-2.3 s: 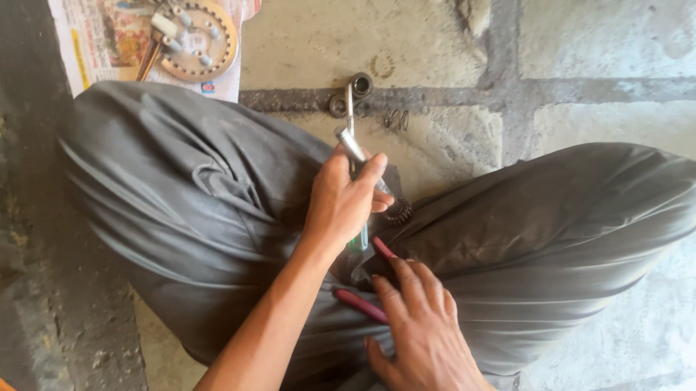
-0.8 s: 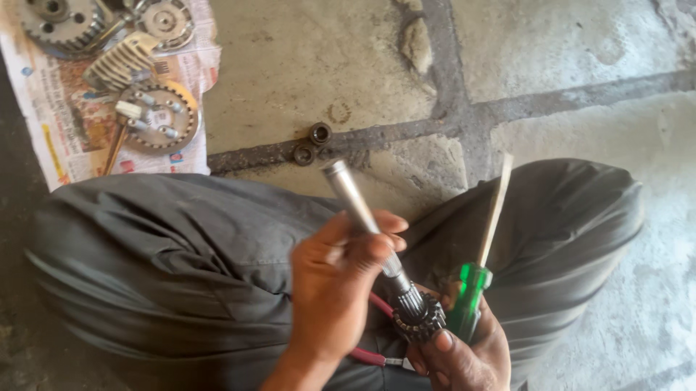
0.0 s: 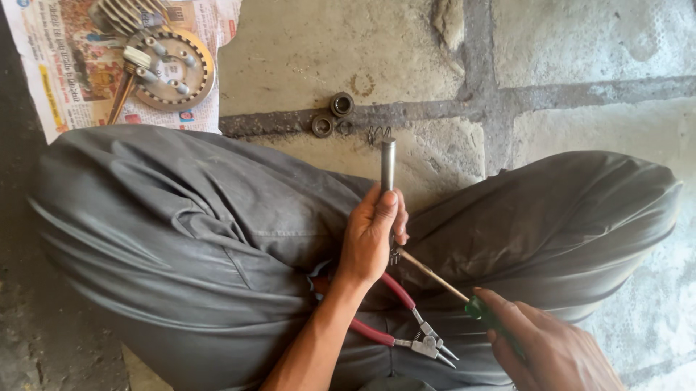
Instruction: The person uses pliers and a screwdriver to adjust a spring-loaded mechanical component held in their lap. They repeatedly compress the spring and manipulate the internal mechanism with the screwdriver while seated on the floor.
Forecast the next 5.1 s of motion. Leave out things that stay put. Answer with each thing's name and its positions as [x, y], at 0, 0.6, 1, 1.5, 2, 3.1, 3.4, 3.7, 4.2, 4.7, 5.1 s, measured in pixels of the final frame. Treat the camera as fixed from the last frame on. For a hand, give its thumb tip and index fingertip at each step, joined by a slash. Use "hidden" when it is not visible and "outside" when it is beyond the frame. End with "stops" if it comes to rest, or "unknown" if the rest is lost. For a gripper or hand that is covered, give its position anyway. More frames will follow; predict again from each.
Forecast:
steel shaft with gear: [388, 195] [393, 205] [386, 200] [396, 197] [388, 190] [390, 202] [394, 201] [402, 208] [389, 204] [380, 206] [381, 212]
green-handled screwdriver: [468, 301] [460, 286] [449, 278] [442, 277] [465, 264] [473, 321] [453, 320] [408, 301] [408, 301] [461, 361] [416, 308]
red-handled circlip pliers: [402, 324] [402, 324] [402, 324] [402, 324] [402, 324] [402, 324] [402, 324] [413, 318] [389, 330] [464, 336] [535, 347]
left hand: [391, 194]/[403, 210] [405, 207]/[411, 209] [383, 196]/[400, 213] [392, 197]/[405, 216] [375, 193]/[392, 210] [373, 201]/[402, 224] [372, 194]/[404, 233] [371, 201]/[404, 250] [390, 201]/[410, 223] [397, 208]/[406, 202] [403, 217]/[405, 206]
right hand: [498, 338]/[485, 290] [504, 318]/[476, 267] [498, 300]/[470, 259] [489, 308]/[464, 266] [502, 310]/[480, 264] [508, 355]/[485, 320] [479, 351]/[463, 324] [428, 317]/[424, 285] [407, 301]/[414, 283] [492, 346]/[506, 350] [534, 338]/[531, 349]

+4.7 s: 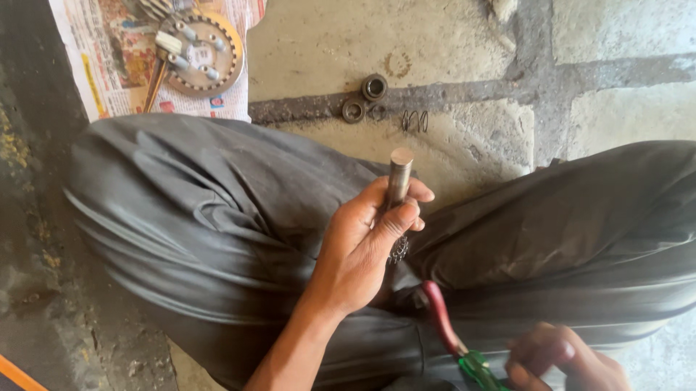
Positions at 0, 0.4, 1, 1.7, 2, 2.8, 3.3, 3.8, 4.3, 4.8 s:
steel shaft with gear: [397, 204] [397, 209] [414, 212] [407, 226] [414, 227] [424, 232] [429, 233] [415, 230] [424, 224] [420, 226]
green-handled screwdriver: [478, 371] [434, 310] [434, 310] [434, 310] [434, 310] [434, 310] [434, 310] [435, 303] [357, 318] [369, 305]
red-handled circlip pliers: [484, 342] [565, 360] [595, 285] [487, 206] [480, 199] [473, 218] [466, 226] [456, 226] [468, 220] [464, 219]
left hand: [414, 207]/[425, 200] [421, 216]/[425, 204] [417, 226]/[424, 203] [420, 241]/[413, 214] [422, 242]/[417, 212] [426, 241]/[423, 215] [425, 244]/[420, 214] [448, 322]/[419, 281] [356, 376]/[357, 313] [370, 339]/[369, 285]
right hand: [515, 355]/[530, 361] [563, 350]/[559, 361] [587, 272]/[587, 245] [498, 207]/[508, 152] [478, 199]/[488, 148] [454, 230]/[473, 207] [458, 242]/[490, 181] [442, 239]/[488, 174] [458, 239]/[510, 154] [455, 237]/[503, 152]

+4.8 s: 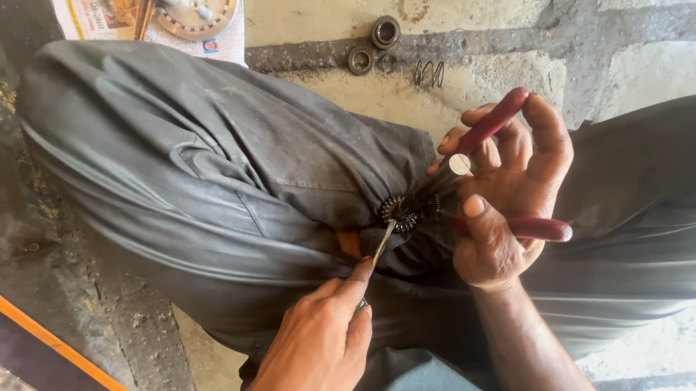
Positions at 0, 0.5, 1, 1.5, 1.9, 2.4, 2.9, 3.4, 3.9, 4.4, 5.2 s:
steel shaft with gear: [427, 191] [434, 186] [437, 187] [424, 203] [423, 201] [420, 206] [426, 202] [427, 203] [426, 189] [434, 191] [439, 197]
green-handled screwdriver: [368, 277] [367, 281] [372, 275] [383, 280] [374, 289] [328, 261] [324, 256] [323, 244] [335, 272] [339, 269] [308, 288]
red-handled circlip pliers: [478, 185] [485, 180] [485, 179] [481, 182] [478, 185] [467, 193] [469, 188] [472, 188] [485, 181] [493, 160] [504, 155]
left hand: [367, 312]/[369, 256] [367, 314]/[367, 263] [372, 308]/[370, 266] [389, 313]/[382, 267] [380, 327]/[374, 272] [324, 282]/[325, 245] [318, 275]/[322, 244] [318, 251]/[321, 249] [332, 287]/[338, 262] [335, 287]/[337, 259] [309, 304]/[312, 272]
right hand: [467, 203]/[533, 106] [475, 200]/[534, 107] [478, 197]/[532, 107] [474, 194]/[531, 105] [472, 197]/[527, 110] [468, 196]/[531, 112] [471, 192]/[529, 111] [477, 185]/[529, 106] [495, 177]/[522, 115] [507, 161]/[547, 57] [512, 163]/[531, 72]

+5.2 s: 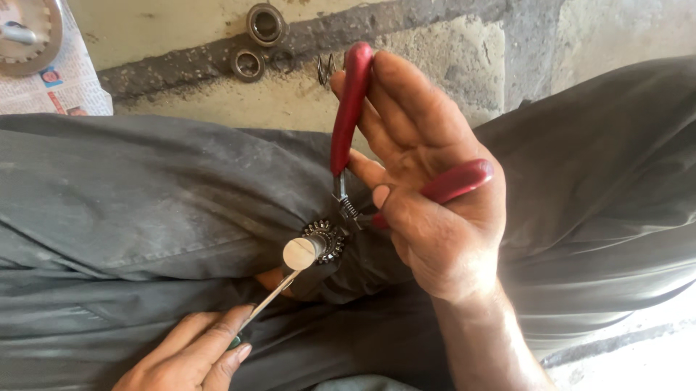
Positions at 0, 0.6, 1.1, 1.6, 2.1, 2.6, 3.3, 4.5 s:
steel shaft with gear: [312, 248] [312, 248] [312, 248] [312, 248] [312, 248] [306, 241] [299, 235] [278, 268]
green-handled screwdriver: [241, 326] [244, 330] [245, 327] [247, 321] [248, 320] [253, 322] [272, 355] [309, 336]
red-handled circlip pliers: [375, 185] [380, 187] [373, 172] [376, 195] [364, 215] [344, 222] [337, 221] [376, 222]
left hand: [239, 347]/[242, 310] [243, 348]/[246, 307] [243, 347]/[246, 307] [242, 346]/[248, 307] [240, 345]/[248, 303] [249, 344]/[254, 303] [273, 370]/[273, 327] [313, 353]/[311, 318]
right hand: [387, 194]/[394, 56] [394, 196]/[395, 59] [379, 168]/[385, 50] [384, 230]/[408, 133] [370, 260]/[403, 128] [334, 263]/[379, 89] [332, 257]/[366, 94] [364, 244]/[386, 121]

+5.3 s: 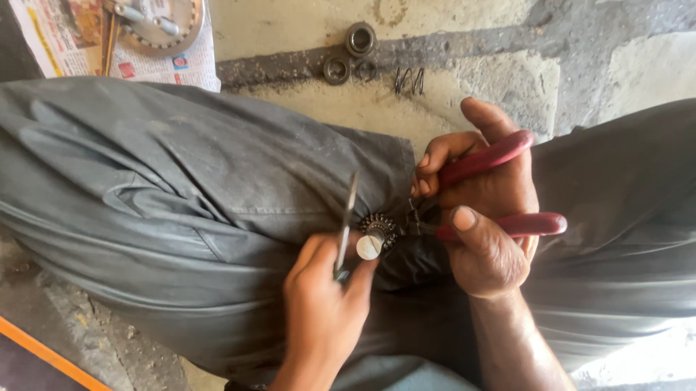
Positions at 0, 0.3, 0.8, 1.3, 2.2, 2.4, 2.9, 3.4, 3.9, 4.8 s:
steel shaft with gear: [373, 239] [390, 220] [382, 251] [384, 249] [385, 245] [388, 243] [393, 238] [409, 234] [394, 245] [423, 251]
green-handled screwdriver: [341, 255] [363, 236] [359, 242] [359, 241] [360, 238] [363, 235] [368, 235] [374, 234] [330, 284] [322, 273]
red-handled circlip pliers: [457, 204] [461, 201] [473, 207] [459, 204] [441, 181] [447, 194] [451, 217] [431, 231] [422, 246] [432, 243]
left hand: [363, 259]/[352, 241] [383, 240]/[373, 213] [378, 245]/[373, 220] [377, 248]/[374, 220] [379, 246]/[374, 220] [378, 249]/[374, 220] [381, 246]/[374, 217] [380, 242]/[374, 219] [325, 313]/[315, 261] [290, 294]/[296, 290]
right hand: [464, 218]/[472, 114] [463, 217]/[471, 110] [489, 230]/[548, 99] [470, 208]/[526, 103] [465, 162]/[484, 90] [465, 185]/[487, 128] [462, 233]/[496, 163] [427, 251]/[499, 159] [411, 268]/[506, 167] [436, 295]/[522, 196]

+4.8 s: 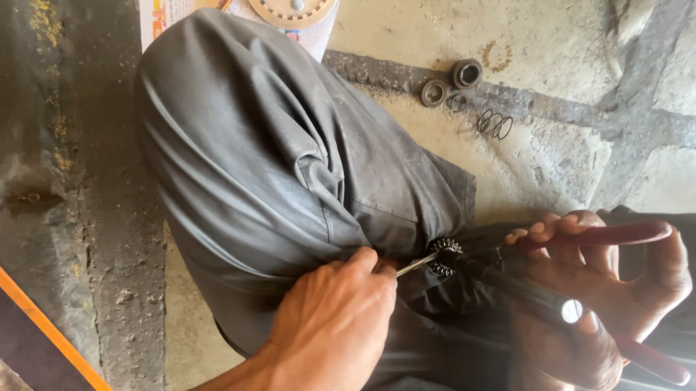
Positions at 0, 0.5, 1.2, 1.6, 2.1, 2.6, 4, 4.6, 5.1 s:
steel shaft with gear: [503, 282] [497, 281] [482, 256] [499, 171] [499, 171] [522, 169] [473, 258] [469, 260] [484, 269]
green-handled screwdriver: [378, 280] [385, 275] [378, 288] [381, 293] [459, 222] [490, 179] stops
red-handled circlip pliers: [560, 277] [571, 270] [595, 266] [604, 252] [548, 358] [553, 379] [571, 267] [559, 254] [563, 280]
left hand: [377, 292]/[376, 291] [377, 297]/[378, 269] [367, 319]/[369, 277] [371, 315]/[371, 280] [436, 248]/[437, 229] [537, 172]/[503, 164] [489, 273]/[476, 249] [491, 274]/[476, 251] [493, 279]/[481, 252]
right hand: [573, 322]/[657, 257] [580, 309]/[641, 234] [614, 284]/[645, 211] [664, 258]/[686, 175] [585, 323]/[534, 336] [576, 364]/[537, 347] [619, 273]/[642, 208] [603, 255]/[621, 195] [583, 289]/[654, 250]

